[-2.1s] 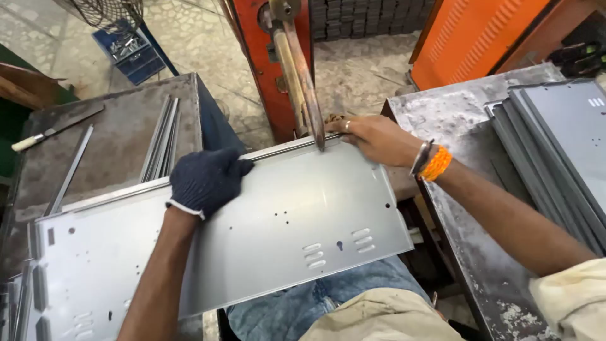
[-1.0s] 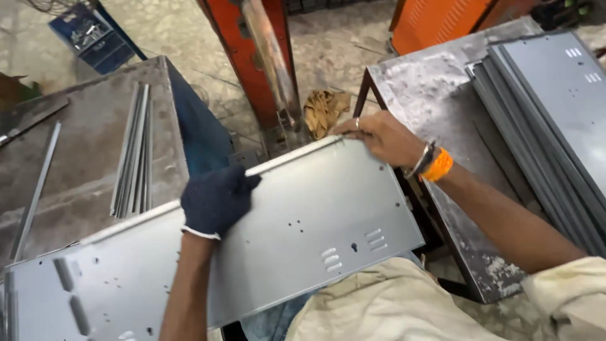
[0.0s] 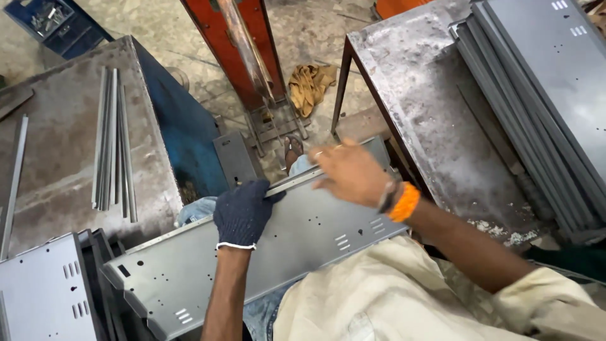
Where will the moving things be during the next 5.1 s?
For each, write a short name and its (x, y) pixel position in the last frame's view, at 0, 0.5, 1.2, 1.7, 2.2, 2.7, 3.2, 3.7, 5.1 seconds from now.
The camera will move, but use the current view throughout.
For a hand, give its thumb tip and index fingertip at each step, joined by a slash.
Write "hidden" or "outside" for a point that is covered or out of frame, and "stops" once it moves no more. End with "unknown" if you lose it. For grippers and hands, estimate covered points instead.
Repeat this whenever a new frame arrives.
grey sheet metal panel with vents: (260, 246) (243, 253) outside outside outside stops
long metal guide bar: (246, 199) (368, 173) (199, 222) (212, 248) (209, 234) (242, 207) (400, 168) hidden (534, 2)
grey sheet metal panel with vents: (561, 76) (561, 76) (561, 76) (561, 76) (561, 76) (561, 76) (561, 76) (561, 76) (501, 105)
left hand: (277, 196)/(266, 189) (253, 203)/(244, 194) outside (89, 323)/(33, 334) (100, 293)/(72, 290) (193, 208)/(201, 199) (205, 203)/(207, 190) (310, 177)/(319, 170) (431, 108)/(421, 72)
right hand: (315, 188)/(314, 159) (402, 171)/(405, 165) (257, 222)/(258, 218) (254, 244)/(258, 241) (251, 236)/(254, 234) (263, 221)/(271, 207) (395, 179)/(407, 168) unknown

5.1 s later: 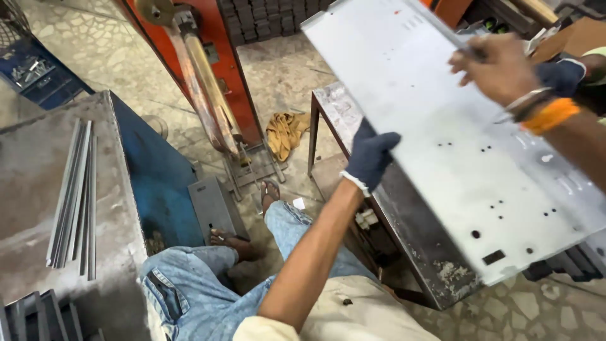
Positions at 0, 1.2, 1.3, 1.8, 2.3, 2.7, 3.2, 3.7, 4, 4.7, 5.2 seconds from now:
long metal guide bar: (473, 52) (303, 89) (312, 92) (385, 48) (256, 113) (241, 85) (256, 88) (278, 91) (282, 95) (279, 95) (275, 96)
grey sheet metal panel with vents: (454, 133) (249, 162) (240, 164) (243, 139) (243, 148) (243, 149) (262, 154) (264, 157) stops
thin metal channel strip: hidden hidden hidden hidden hidden hidden hidden (101, 195) (122, 201) (86, 258) (23, 253)
left hand: (397, 136)/(388, 106) (208, 188)/(194, 164) (202, 183)/(189, 158) (134, 174)/(128, 167) (111, 157)/(110, 140) (104, 156)/(110, 141) (64, 144)/(56, 130) (112, 252)/(102, 248) (130, 268)/(132, 271) (83, 309)/(91, 311) (15, 261)/(13, 256)
right hand: (451, 59)/(454, 60) (312, 118)/(312, 123) (325, 107)/(323, 115) (411, 48)/(415, 39) (272, 110)/(283, 95) (261, 83)/(266, 74) (271, 87)/(271, 80) (294, 99)/(303, 93) (296, 99)/(303, 93) (287, 98)/(294, 93) (283, 99)/(289, 91)

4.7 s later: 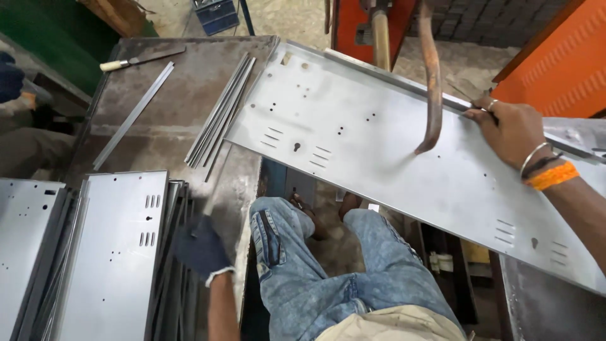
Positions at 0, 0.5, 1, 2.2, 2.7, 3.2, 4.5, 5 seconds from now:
long metal guide bar: (459, 104) (457, 104) (463, 99) (446, 90) (438, 89) (430, 90) (441, 89) (429, 90)
thin metal channel strip: (218, 175) (190, 151) (80, 178) (361, 114) (432, 99) (431, 99) (440, 97) (429, 96)
left hand: (203, 216)/(206, 221) (183, 155)/(183, 151) (165, 138)/(172, 129) (262, 87)/(263, 94) (333, 97)/(331, 99) (334, 98)/(332, 102) (285, 91)/(285, 88) (278, 83)/(284, 57)
right hand: (470, 111)/(476, 108) (467, 110)/(472, 104) (469, 106)/(473, 100) (459, 95)/(461, 88) (455, 102)/(461, 87) (455, 87)/(464, 93) (459, 96)/(456, 85) (456, 96)/(448, 86)

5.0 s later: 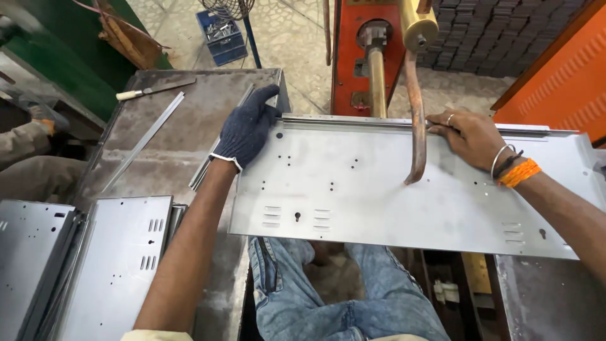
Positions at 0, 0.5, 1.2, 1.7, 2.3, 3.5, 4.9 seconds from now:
long metal guide bar: (409, 122) (420, 125) (418, 127) (422, 164) (472, 163) (545, 169) (352, 166)
grey sheet metal panel with vents: (407, 185) (410, 185) (405, 195) (404, 231) (453, 235) (536, 242) (354, 232)
thin metal channel strip: (409, 128) (419, 131) (416, 133) (421, 170) (470, 168) (560, 178) (350, 172)
left hand: (270, 114)/(275, 92) (293, 123)/(295, 113) (286, 133)/(283, 130) (278, 170)/(279, 164) (331, 166)/(328, 163) (400, 149)/(397, 121) (389, 174)/(386, 160)
right hand: (436, 127)/(429, 118) (437, 129)/(430, 119) (433, 132)/(447, 137) (431, 170)/(444, 172) (489, 171)/(501, 172) (550, 172)/(584, 171) (431, 166)/(447, 166)

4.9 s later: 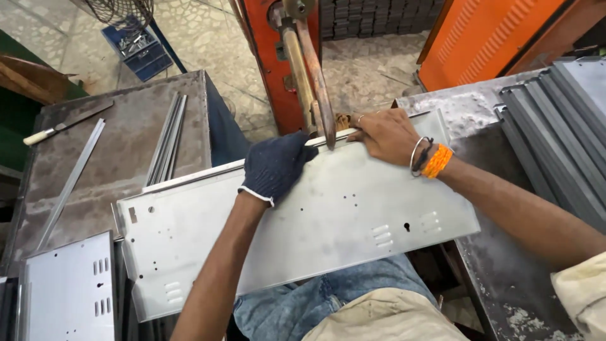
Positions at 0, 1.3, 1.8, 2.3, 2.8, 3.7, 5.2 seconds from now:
long metal guide bar: (279, 153) (217, 176) (205, 182) (206, 180) (210, 189) (264, 209) (461, 227)
grey sheet metal panel with vents: (298, 216) (230, 241) (221, 246) (222, 244) (227, 249) (280, 259) (284, 279)
thin metal channel strip: (279, 159) (217, 182) (205, 188) (205, 186) (209, 195) hidden hidden
left hand: (313, 152)/(309, 139) (260, 170)/(245, 172) (249, 176)/(233, 179) (249, 176)/(231, 181) (253, 182)/(234, 187) (299, 201)/(287, 204) (295, 227)/(291, 221)
right hand: (352, 134)/(366, 130) (359, 143)/(339, 132) (350, 143)/(337, 135) (355, 144)/(340, 133) (359, 148)/(341, 139) (371, 191)/(365, 165) (500, 239)/(513, 227)

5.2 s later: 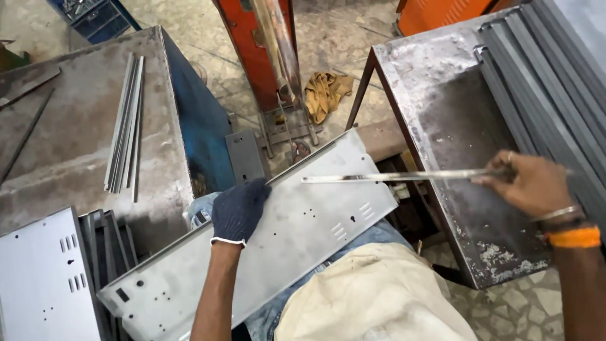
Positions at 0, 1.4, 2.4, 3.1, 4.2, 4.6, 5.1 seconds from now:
long metal guide bar: (436, 175) (193, 215) (543, 156) (556, 99) (477, 81) (372, 66) (403, 49)
grey sheet metal panel with vents: (260, 242) outside hidden hidden hidden (4, 268) (4, 268)
grey sheet metal panel with vents: (585, 43) (585, 43) (585, 43) outside (454, 117) (332, 130) (274, 123)
left hand: (268, 190)/(263, 184) (64, 284)/(36, 295) (414, 185)/(420, 183) (502, 151)/(500, 152) (393, 121)/(392, 95) (278, 144)/(277, 119) (230, 140)/(231, 123)
right hand: (472, 183)/(485, 171) (243, 242)/(239, 243) (535, 153)/(546, 160) (533, 98)/(540, 92) (481, 99)/(481, 82) (376, 95)/(377, 89) (396, 86)/(401, 91)

